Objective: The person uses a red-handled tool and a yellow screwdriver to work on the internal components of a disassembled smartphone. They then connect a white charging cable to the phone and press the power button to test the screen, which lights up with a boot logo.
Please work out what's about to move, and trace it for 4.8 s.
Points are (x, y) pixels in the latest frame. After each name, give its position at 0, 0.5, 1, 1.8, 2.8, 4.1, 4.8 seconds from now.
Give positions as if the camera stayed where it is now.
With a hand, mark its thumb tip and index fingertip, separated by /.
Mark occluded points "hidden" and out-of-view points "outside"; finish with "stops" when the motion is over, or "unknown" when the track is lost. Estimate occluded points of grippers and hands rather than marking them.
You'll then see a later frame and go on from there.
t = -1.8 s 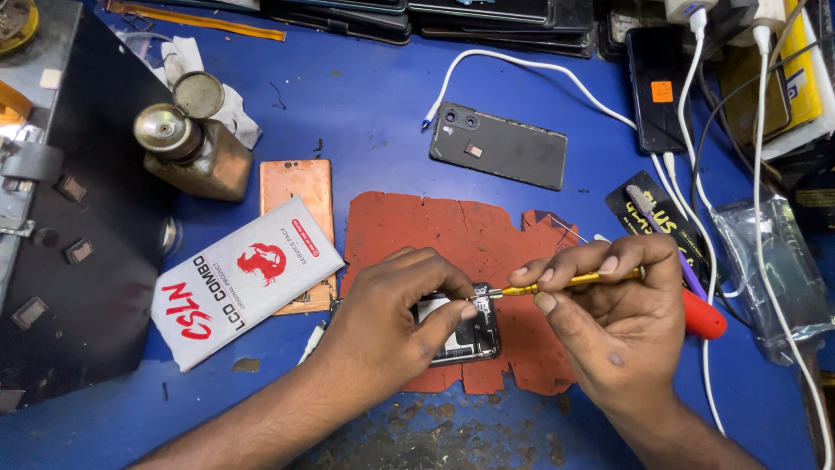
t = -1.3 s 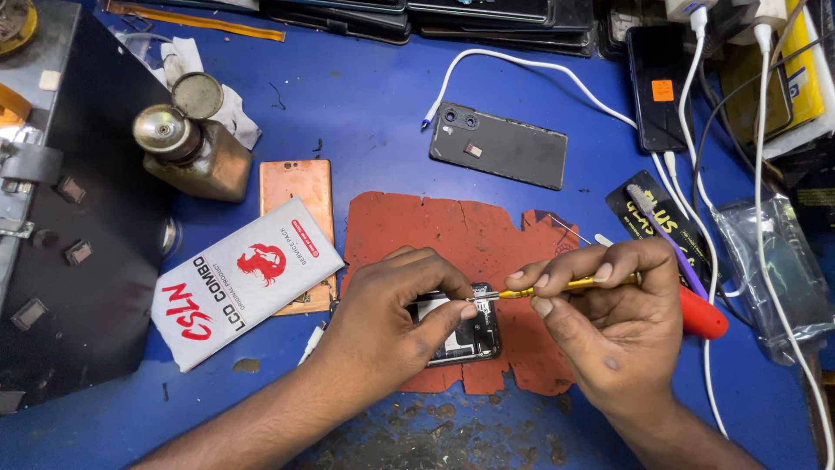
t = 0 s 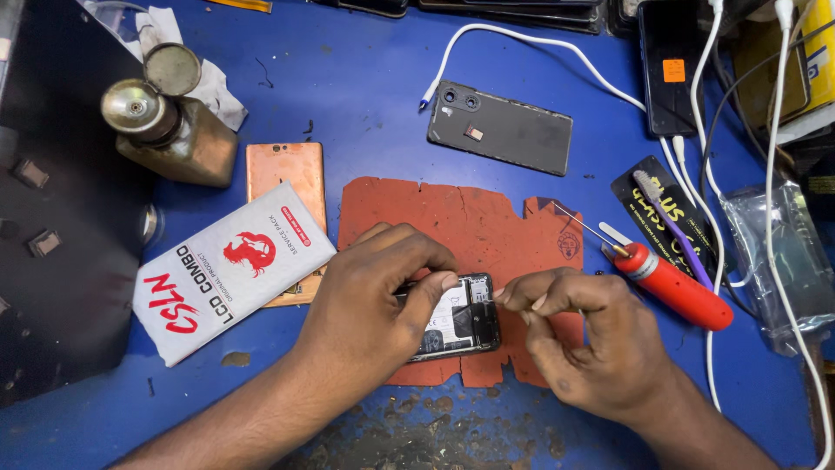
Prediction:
yellow screwdriver: (538, 305) (535, 306) (560, 266) (549, 260) (549, 260) (549, 260) (524, 298)
left hand: (449, 283)/(443, 278) (448, 283)/(447, 275) (446, 290)/(445, 287) (431, 315)/(447, 305) (429, 314)/(446, 305) (430, 314)/(446, 304) (433, 306)/(449, 296)
right hand: (528, 315)/(556, 299) (527, 321)/(547, 303) (548, 285)/(581, 244) (538, 274)/(562, 229) (537, 274)/(561, 231) (540, 276)/(564, 236) (508, 320)/(517, 288)

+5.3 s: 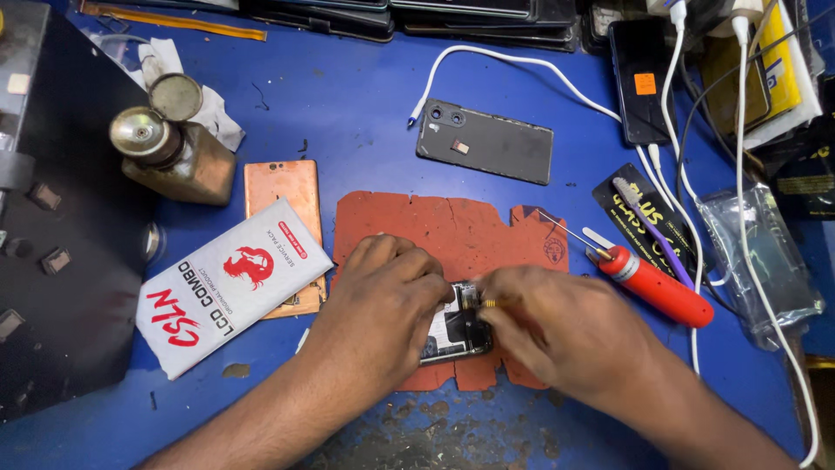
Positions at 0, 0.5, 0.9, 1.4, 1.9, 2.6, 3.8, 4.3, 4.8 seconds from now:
yellow screwdriver: (493, 304) (485, 304) (544, 282) (527, 301) (520, 310) (497, 324) (489, 323) stops
left hand: (425, 310)/(440, 298) (426, 310)/(435, 301) (439, 311)/(436, 299) (442, 315)/(438, 300) (447, 323)/(444, 294) (443, 329)/(445, 294) stops
right hand: (490, 322)/(497, 290) (493, 320)/(504, 291) (526, 301)/(557, 263) (511, 317)/(547, 288) (501, 322)/(539, 293) (503, 353)/(513, 334) (492, 342)/(503, 313) stops

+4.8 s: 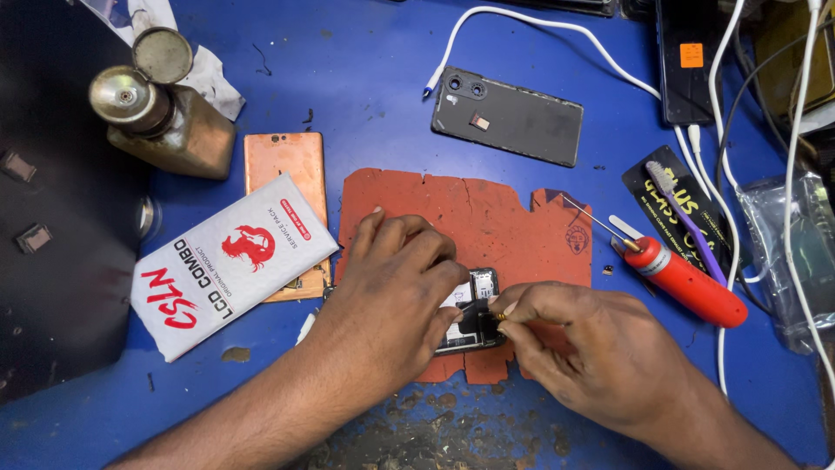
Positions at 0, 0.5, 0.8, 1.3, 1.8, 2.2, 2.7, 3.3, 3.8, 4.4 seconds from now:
yellow screwdriver: (504, 315) (500, 320) (499, 315) hidden hidden hidden (567, 293) (548, 250) (572, 265) (530, 264)
smartphone with CSLN screen film: (457, 316) (456, 316) (456, 314) (457, 311) (455, 310) (455, 311) (453, 313) (437, 314) (443, 317) (415, 222)
left hand: (455, 316)/(458, 280) (454, 318)/(458, 279) (455, 316)/(458, 282) (451, 314)/(455, 278) (453, 314)/(456, 280) (452, 313)/(458, 277) (451, 308)/(454, 271) (426, 357)/(415, 280) (433, 347)/(424, 287) (420, 245)/(405, 202)
right hand: (504, 330)/(523, 310) (504, 339)/(520, 312) (501, 338)/(514, 317) (494, 332)/(502, 320) (499, 336)/(507, 314) (499, 346)/(495, 319) (524, 299)/(542, 277) (546, 266)/(541, 245) (531, 266)/(542, 245) (502, 112)/(498, 86)

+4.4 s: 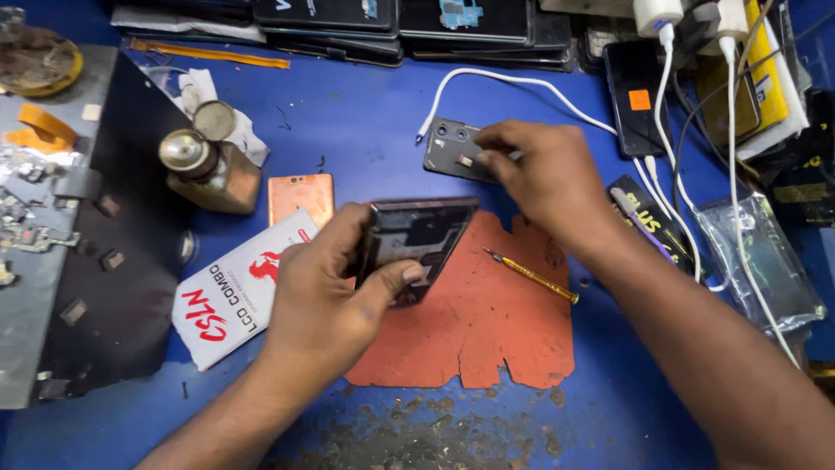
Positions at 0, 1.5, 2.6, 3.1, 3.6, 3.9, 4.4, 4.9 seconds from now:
smartphone with CSLN screen film: (411, 248) (453, 276) (455, 291) (464, 297) (453, 290) (451, 287) (466, 288) (438, 261)
small SIM tray: (466, 161) (544, 187) (475, 308) hidden hidden hidden hidden hidden
left hand: (416, 267)/(402, 232) (413, 279)/(435, 257) (422, 291)/(452, 267) (424, 298)/(456, 271) (418, 291)/(450, 267) (424, 284)/(451, 263) (430, 292)/(452, 248) (423, 240)/(421, 194)
right hand: (483, 155)/(478, 134) (561, 181)/(558, 168) (477, 313)/(527, 294) (509, 335)/(497, 315) (470, 304)/(479, 285) (470, 311)/(484, 273) (496, 298)/(495, 273) (473, 330)/(453, 322)

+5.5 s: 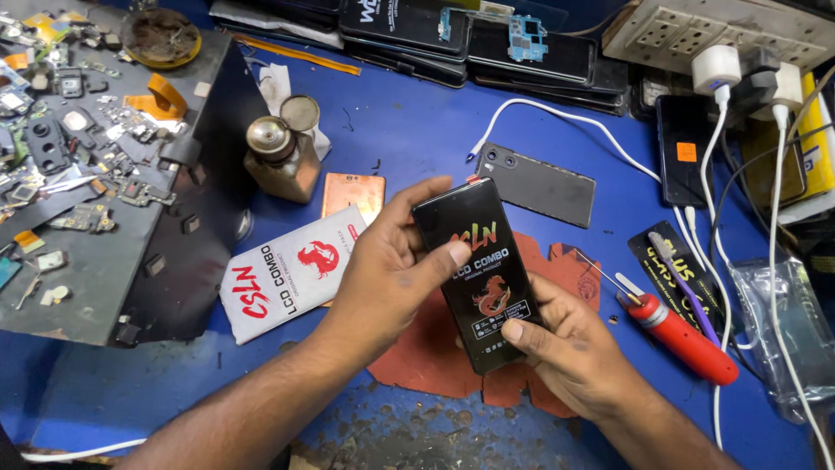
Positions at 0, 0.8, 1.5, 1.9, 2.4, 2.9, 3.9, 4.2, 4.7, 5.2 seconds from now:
smartphone with CSLN screen film: (479, 275) (518, 262) (559, 232) (469, 278) (472, 288) (474, 288) (471, 291) (473, 290) (479, 288) (480, 290)
left hand: (460, 248)/(448, 185) (434, 219)/(413, 143) (498, 340)/(494, 233) (465, 267)/(470, 245) (469, 278)/(473, 257) (469, 278)/(475, 255) (470, 283)/(475, 264) (472, 279)/(478, 260) (478, 276)/(485, 254) (478, 276)/(482, 259)
right hand: (511, 324)/(483, 283) (546, 337)/(517, 268) (560, 316)/(548, 250) (512, 342)/(529, 269) (508, 339)/(521, 282) (510, 340)/(526, 286) (506, 338)/(522, 287) (507, 338)/(524, 286) (512, 336)/(530, 281) (503, 337)/(501, 289)

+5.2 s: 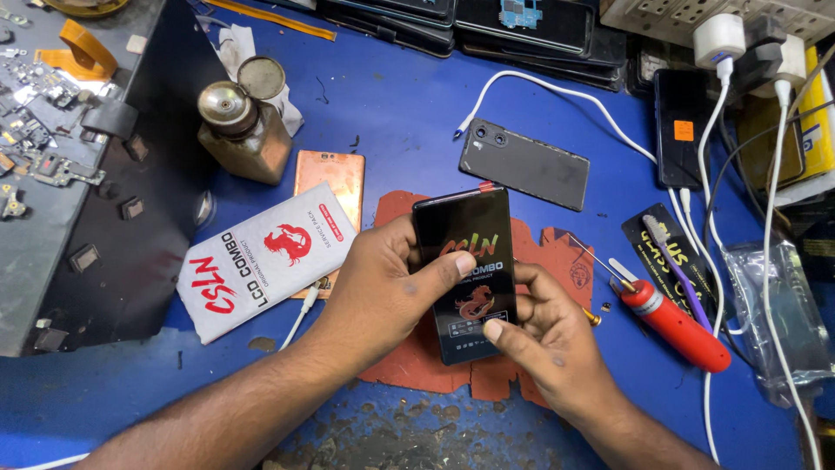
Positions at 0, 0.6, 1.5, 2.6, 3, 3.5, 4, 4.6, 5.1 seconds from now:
smartphone with CSLN screen film: (467, 275) (466, 272) (477, 272) (528, 240) (509, 234) (489, 241) (527, 244) (514, 249) (494, 257)
white charging cable: (295, 326) (295, 326) (295, 326) (106, 423) (121, 411) (149, 391) (157, 387) (149, 393) (141, 417)
left hand: (465, 261)/(469, 243) (452, 238)/(467, 236) (403, 168)/(414, 176) (315, 310)/(299, 305) (401, 341)/(400, 322) (430, 341)/(422, 336) (428, 336)/(423, 337) (423, 340)/(419, 338) (453, 280)/(455, 269)
right hand: (490, 325)/(488, 274) (489, 324)/(485, 280) (489, 330)/(469, 286) (537, 304)/(520, 271) (513, 275)/(500, 250) (489, 277)/(478, 244) (482, 299)/(499, 250) (469, 309)/(488, 258) (444, 320)/(462, 271)

